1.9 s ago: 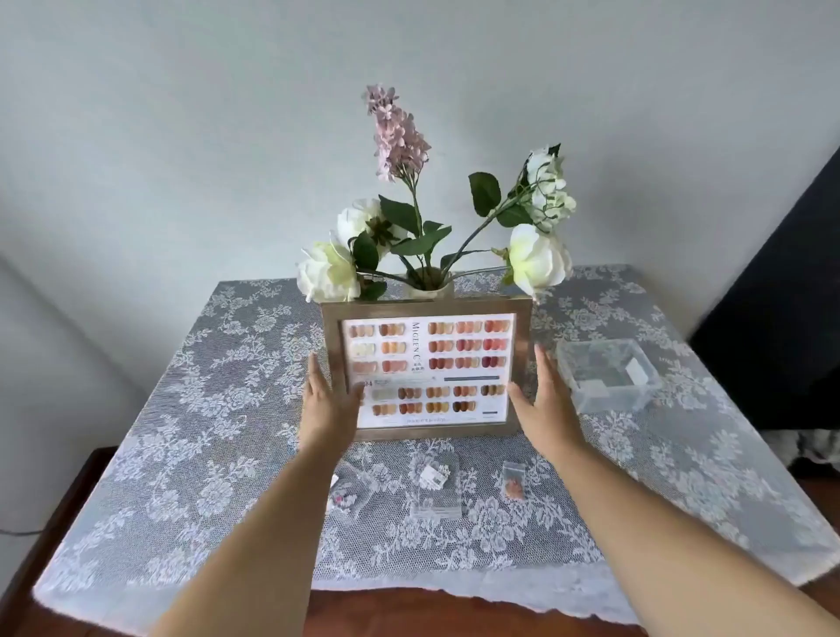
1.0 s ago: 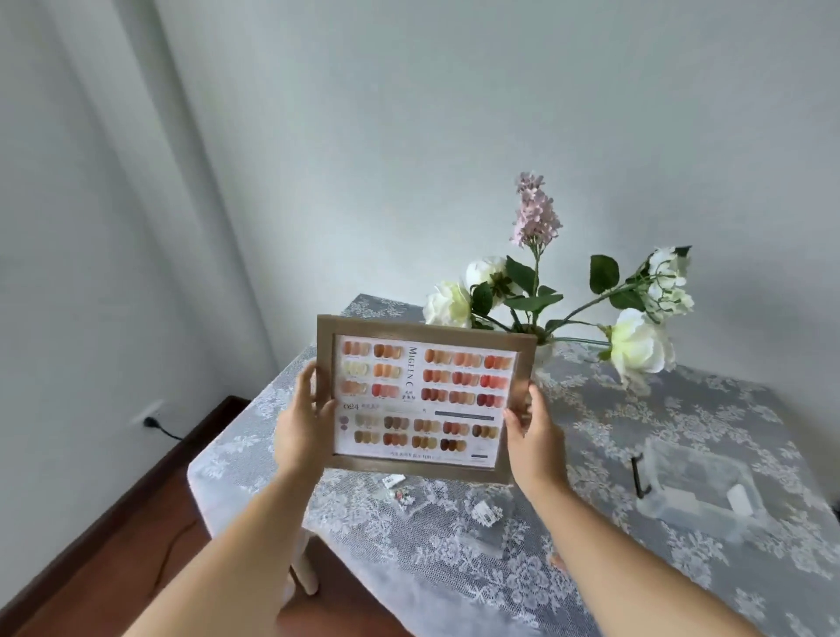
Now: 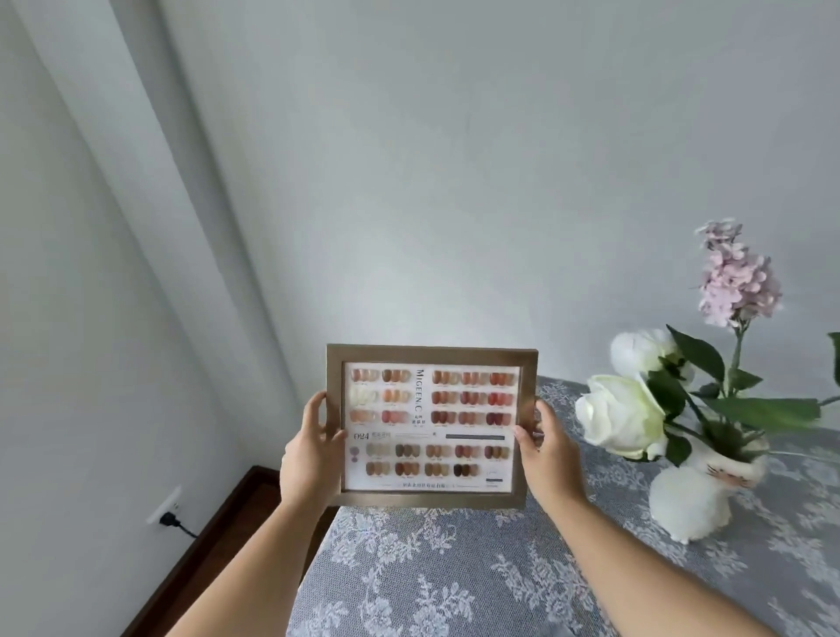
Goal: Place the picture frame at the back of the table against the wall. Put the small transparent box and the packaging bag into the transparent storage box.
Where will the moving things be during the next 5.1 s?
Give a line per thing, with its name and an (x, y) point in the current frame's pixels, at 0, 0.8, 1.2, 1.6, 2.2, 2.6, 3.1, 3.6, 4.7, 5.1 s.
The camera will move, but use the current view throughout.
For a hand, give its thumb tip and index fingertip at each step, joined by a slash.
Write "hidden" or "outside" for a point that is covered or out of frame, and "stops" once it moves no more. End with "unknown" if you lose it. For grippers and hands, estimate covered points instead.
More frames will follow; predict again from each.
framed nail color chart: (430, 427) (474, 353) (483, 359) (485, 363) (476, 352) stops
left hand: (341, 428)/(330, 391) (408, 341)/(406, 325) (417, 347)/(416, 330) (418, 351)/(418, 333) (415, 366)/(410, 337) (453, 481)/(447, 439) outside/(556, 586) outside/(579, 591) (817, 630)/(803, 627) outside
right hand: (515, 428)/(530, 401) (535, 353)/(553, 339) (541, 360)/(559, 347) (543, 367)/(562, 353) (499, 385)/(520, 353) (524, 509)/(530, 462) outside/(671, 631) outside outside outside

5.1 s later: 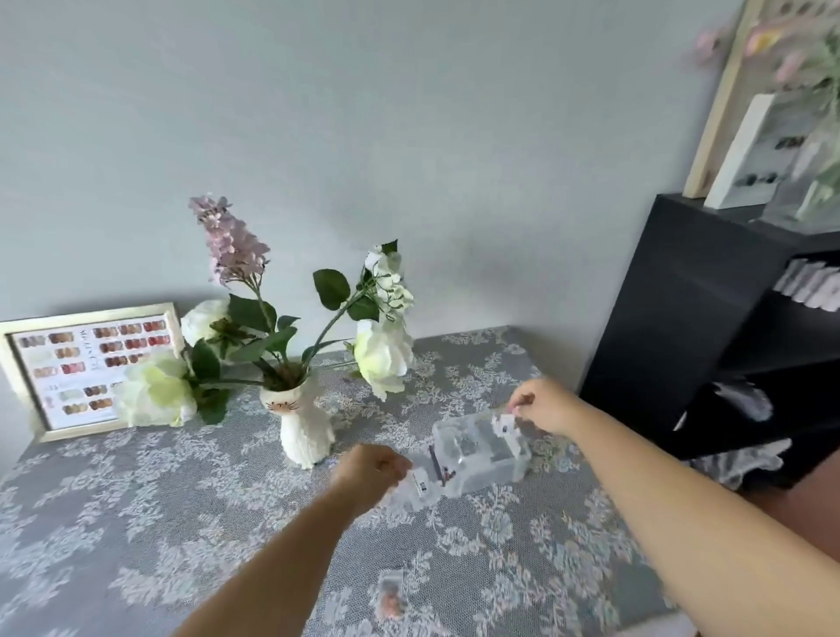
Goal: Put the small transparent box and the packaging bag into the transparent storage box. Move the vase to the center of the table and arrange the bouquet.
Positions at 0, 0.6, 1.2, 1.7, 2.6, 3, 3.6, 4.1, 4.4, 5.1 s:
clear bag of dark beads: (416, 483) (409, 483) (478, 441) hidden hidden hidden hidden hidden hidden hidden
clear bag with white contents: (505, 431) (469, 448) (482, 456) (482, 456) hidden hidden hidden hidden hidden hidden
small bag of orange pieces: (390, 596) (390, 596) (390, 596) (390, 596) (389, 585) (422, 487) (467, 457) hidden hidden hidden
left hand: (404, 466)/(406, 471) (395, 469)/(396, 467) (444, 425)/(446, 425) (457, 442)/(456, 430) (397, 588)/(399, 578) (423, 470)/(421, 471) (461, 440)/(461, 432) (419, 454)/(414, 435) (324, 471)/(307, 453) (301, 456)/(285, 423)
right hand: (514, 412)/(509, 415) (491, 430)/(484, 431) (510, 456)/(502, 413) (511, 453)/(506, 400) (472, 485)/(444, 417) (492, 472)/(473, 402) (508, 459)/(491, 401) (474, 447)/(461, 393) (379, 462)/(379, 414) (307, 456)/(325, 411)

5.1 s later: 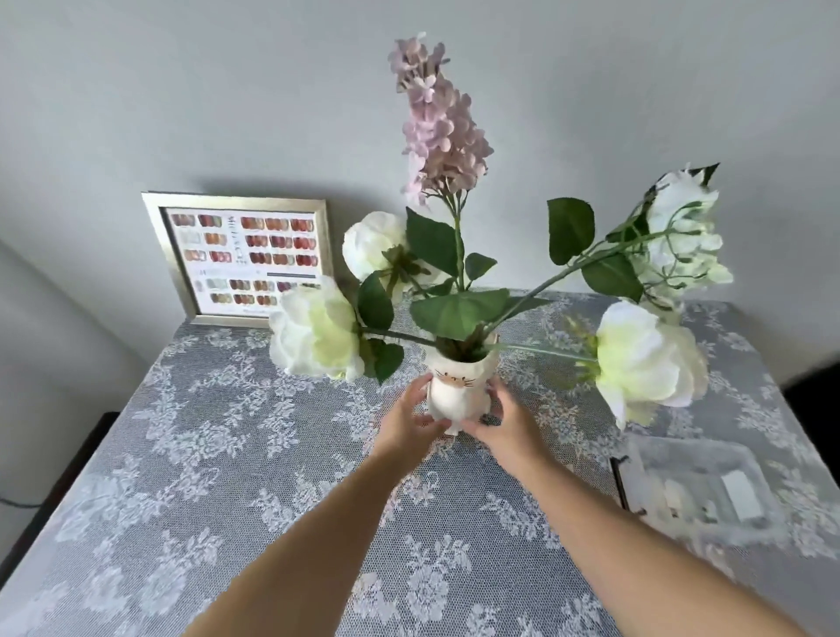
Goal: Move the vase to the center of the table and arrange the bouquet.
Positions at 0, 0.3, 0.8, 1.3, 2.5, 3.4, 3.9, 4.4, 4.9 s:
white cat-shaped vase: (459, 390) (460, 379) (458, 315) stops
white and pink flower bouquet: (466, 276) (469, 262) (461, 197) (456, 206) (473, 180) (461, 187) (448, 189) (464, 188) (474, 192)
left hand: (450, 427)/(433, 378) (448, 415)/(434, 366) (447, 345)/(432, 305) (450, 338)/(434, 301) (412, 252)/(411, 225) (377, 257)/(358, 219) (388, 263)/(371, 229) (443, 253)/(443, 207) (468, 268)/(451, 214)
right hand: (456, 427)/(480, 375) (452, 414)/(479, 368) (452, 347)/(475, 305) (454, 340)/(473, 299) (540, 236)/(543, 224) (528, 230)/(557, 184) (477, 258)/(471, 216) (502, 257)/(496, 212) (498, 262)/(499, 215)

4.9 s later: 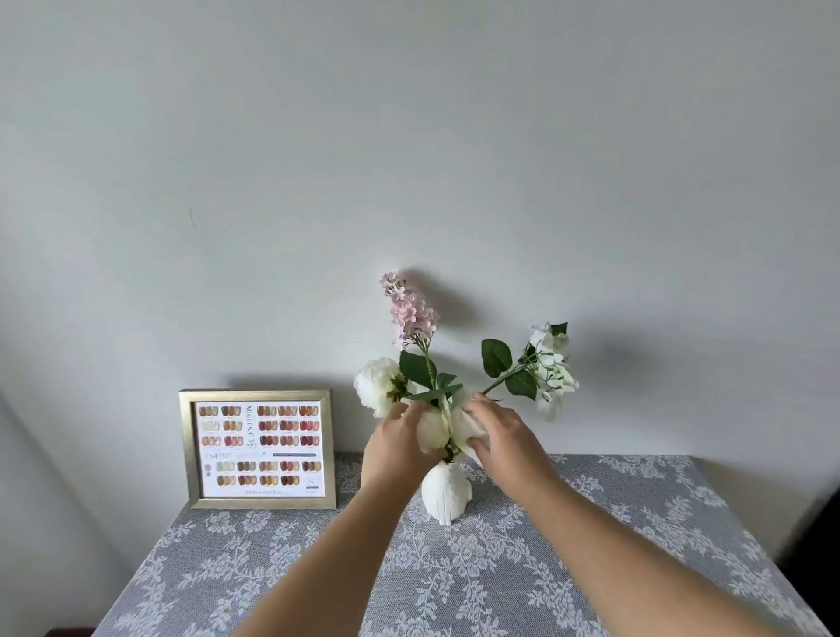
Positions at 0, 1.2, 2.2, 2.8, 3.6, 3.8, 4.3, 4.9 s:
left hand: (445, 447)/(429, 404) (429, 442)/(403, 400) (400, 376)/(374, 371) (410, 374)/(385, 364) (428, 396)/(418, 402) (433, 401)/(415, 413) (459, 461)/(424, 379) (439, 448)/(429, 374)
right hand: (468, 440)/(465, 404) (492, 404)/(494, 377) (519, 354)/(538, 339) (482, 347)/(490, 330) (467, 380)/(467, 361) (465, 399)/(465, 381) (473, 389)/(470, 373) (497, 417)/(480, 414)

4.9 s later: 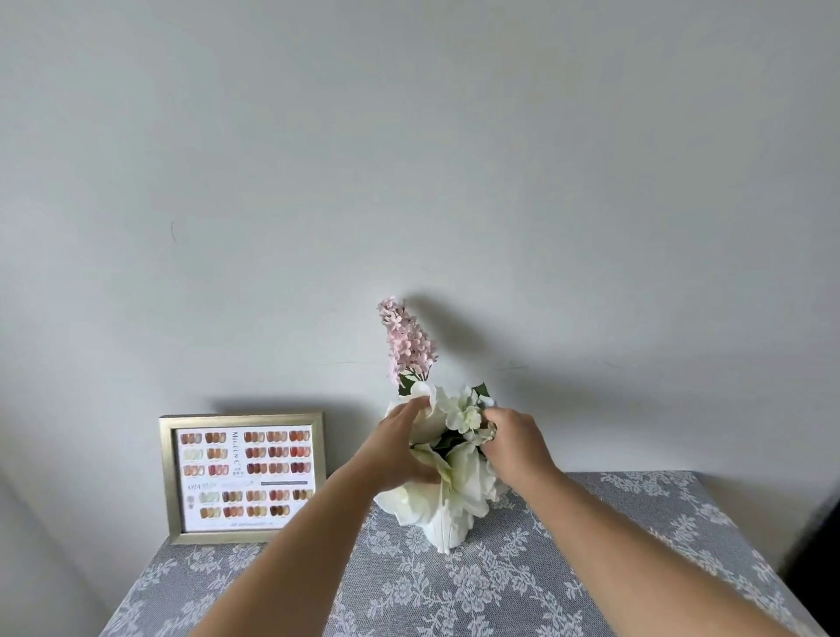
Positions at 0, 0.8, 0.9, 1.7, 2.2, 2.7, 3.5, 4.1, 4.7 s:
left hand: (441, 477)/(428, 397) (419, 481)/(416, 403) (417, 477)/(416, 402) (422, 480)/(419, 403) (431, 466)/(416, 399) (438, 459)/(428, 409) (431, 459)/(429, 419) (439, 450)/(434, 404) (440, 452)/(432, 406)
right hand: (501, 442)/(483, 438) (473, 433)/(469, 398) (471, 440)/(467, 405) (419, 380)/(434, 377) (425, 378)/(441, 367) (445, 388)/(459, 383) (429, 383)/(444, 378) (433, 387)/(445, 384) (474, 406)/(478, 408)

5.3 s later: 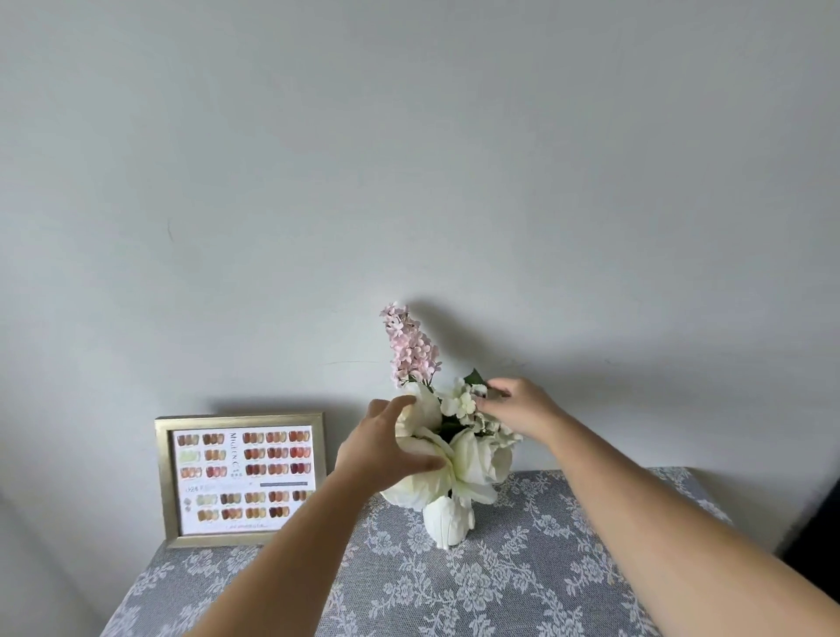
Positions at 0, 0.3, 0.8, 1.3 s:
left hand: (446, 463)/(417, 397) (421, 477)/(404, 399) (424, 485)/(404, 414) (414, 493)/(406, 451)
right hand: (474, 400)/(480, 387) (495, 393)/(492, 380) (494, 408)/(493, 390) (503, 452)/(504, 426)

